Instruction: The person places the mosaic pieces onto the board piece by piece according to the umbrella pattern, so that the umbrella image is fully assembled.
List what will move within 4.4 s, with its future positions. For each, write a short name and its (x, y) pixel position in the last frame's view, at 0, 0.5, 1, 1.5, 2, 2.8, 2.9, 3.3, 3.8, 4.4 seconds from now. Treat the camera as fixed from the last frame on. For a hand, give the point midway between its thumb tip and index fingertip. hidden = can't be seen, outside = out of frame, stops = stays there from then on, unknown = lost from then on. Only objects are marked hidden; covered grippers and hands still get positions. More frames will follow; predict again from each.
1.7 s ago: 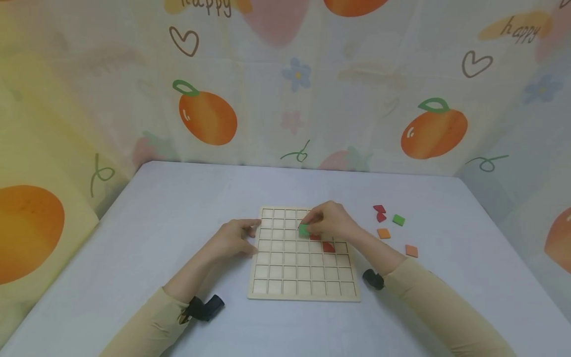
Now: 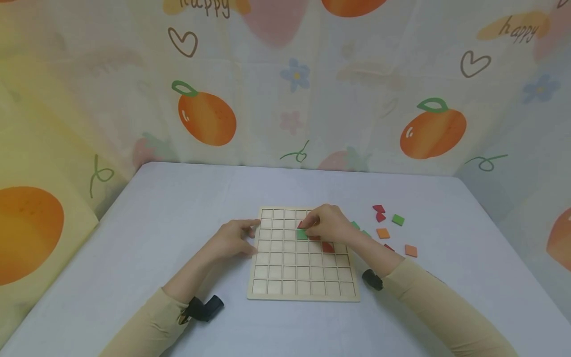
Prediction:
lime green square tile: (398, 219) (398, 219) (398, 219) (398, 219) (398, 219) (397, 218) (397, 217) (397, 218) (394, 218) (383, 210)
right hand: (299, 231) (300, 224) (325, 202) (361, 192) (388, 204) (388, 218) (389, 218) (389, 219) (387, 218) (376, 211)

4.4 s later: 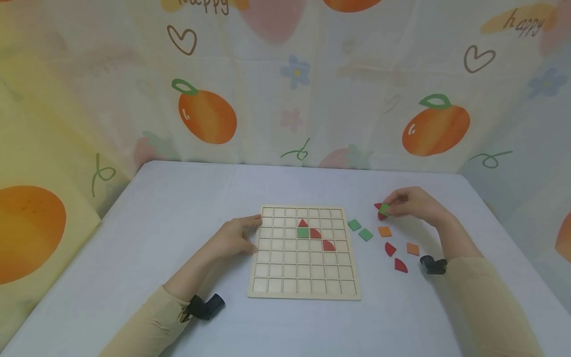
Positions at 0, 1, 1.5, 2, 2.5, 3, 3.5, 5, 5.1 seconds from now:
lime green square tile: (385, 208) (350, 213) (329, 225) (320, 235) (317, 241) stops
right hand: (377, 209) (346, 211) (325, 222) (314, 233) (310, 239) (311, 241) (310, 240) (360, 204) (365, 205)

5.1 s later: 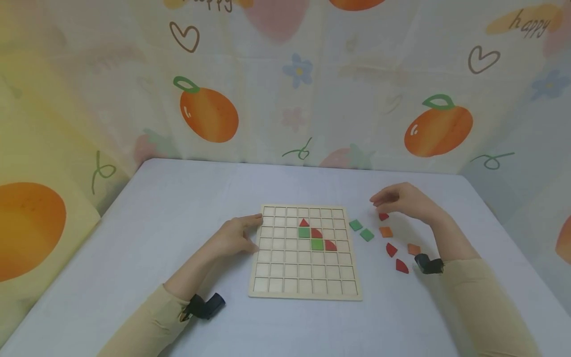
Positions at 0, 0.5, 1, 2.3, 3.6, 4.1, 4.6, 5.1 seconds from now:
orange square tile: (386, 231) (386, 231) (386, 231) (387, 231) (369, 212) (351, 211) (333, 215) (313, 224)
right hand: (367, 206) (378, 223) (379, 228) (379, 232) (362, 211) (345, 209) (326, 213) (308, 221)

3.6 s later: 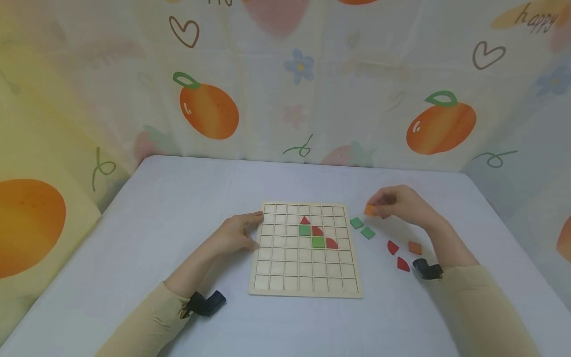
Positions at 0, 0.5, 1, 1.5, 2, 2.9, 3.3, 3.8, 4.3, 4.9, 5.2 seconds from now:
orange square tile: (370, 210) (353, 208) (334, 212) (314, 222) (307, 233) (305, 240) stops
right hand: (363, 209) (346, 207) (327, 210) (308, 219) (302, 229) (301, 236) (302, 237) (303, 231) (317, 214) (350, 196) (363, 193)

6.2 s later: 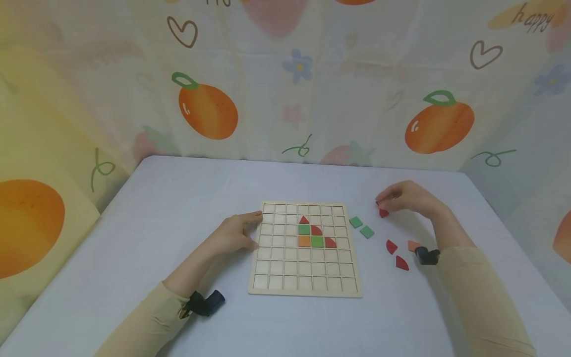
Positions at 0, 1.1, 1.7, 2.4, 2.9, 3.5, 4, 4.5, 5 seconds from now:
green square tile: (367, 232) (366, 231) (365, 230) (363, 230) (359, 226) (340, 220) (320, 215) (299, 227) (294, 235)
right hand: (370, 203) (361, 230) (362, 232) (361, 230) (357, 224) (336, 219) (318, 214) (297, 224) (292, 232)

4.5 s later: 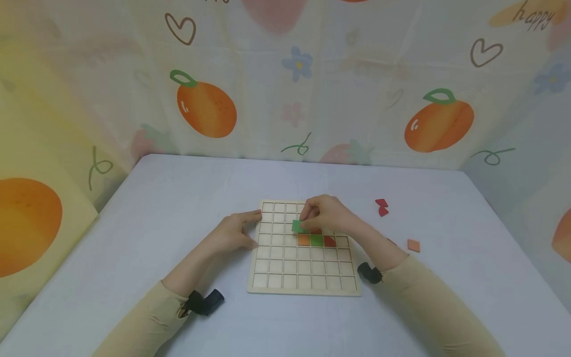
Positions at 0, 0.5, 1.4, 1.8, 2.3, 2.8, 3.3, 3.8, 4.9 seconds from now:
green square tile: (298, 226) (293, 234) (290, 239) stops
right hand: (296, 223) (291, 231) (288, 236) (289, 236) (288, 234) (301, 215) (334, 185) (362, 185) (375, 202)

